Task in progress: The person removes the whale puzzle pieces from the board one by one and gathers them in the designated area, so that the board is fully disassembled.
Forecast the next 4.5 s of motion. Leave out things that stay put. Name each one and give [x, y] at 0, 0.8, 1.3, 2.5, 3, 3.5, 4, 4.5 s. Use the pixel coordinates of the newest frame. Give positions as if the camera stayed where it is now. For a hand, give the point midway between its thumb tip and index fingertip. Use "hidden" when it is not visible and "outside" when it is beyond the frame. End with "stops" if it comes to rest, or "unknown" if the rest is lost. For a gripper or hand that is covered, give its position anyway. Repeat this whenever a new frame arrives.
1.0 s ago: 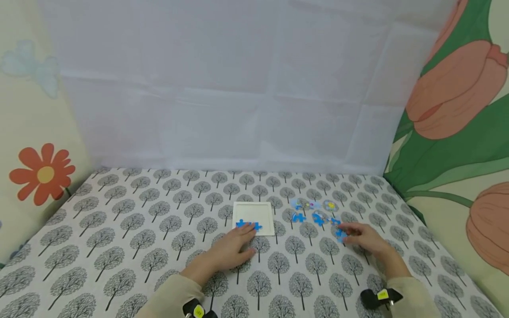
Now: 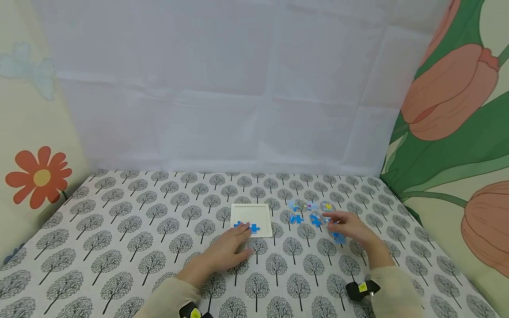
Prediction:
right hand: [307, 219] [251, 218] [239, 223] [238, 226] [238, 225] [237, 226] [239, 227] [245, 219]

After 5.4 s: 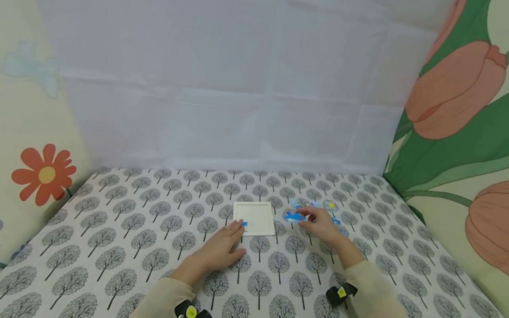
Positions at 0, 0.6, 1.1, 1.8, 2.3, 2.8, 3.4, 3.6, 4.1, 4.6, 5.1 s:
blue edge puzzle piece: [295, 216] [315, 218] [323, 224] [326, 231] [324, 233] stops
right hand: [279, 216] [299, 218] [309, 224] [310, 229] [309, 232] [309, 232] [309, 233] [309, 233] [309, 231] [308, 226] [307, 220]

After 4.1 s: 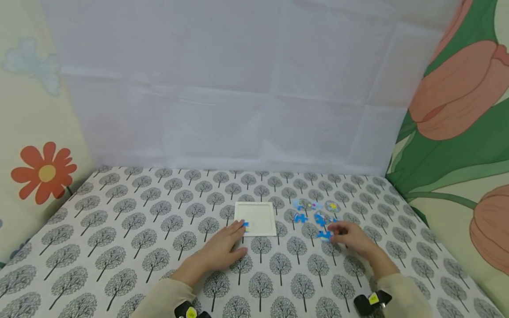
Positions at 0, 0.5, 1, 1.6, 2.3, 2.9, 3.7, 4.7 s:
right hand: [311, 232] [310, 227] [309, 221] [286, 213] [259, 211] [241, 217] [232, 223] [231, 223]

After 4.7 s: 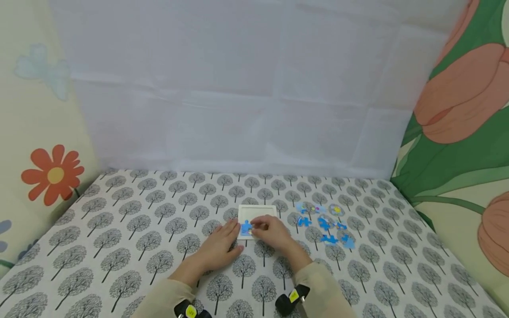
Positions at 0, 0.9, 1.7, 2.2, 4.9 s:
blue corner puzzle piece: [246, 228] [245, 227] [246, 227] [247, 227] [304, 223]
right hand: [234, 225] [233, 227] [233, 227] [234, 226] [290, 224]

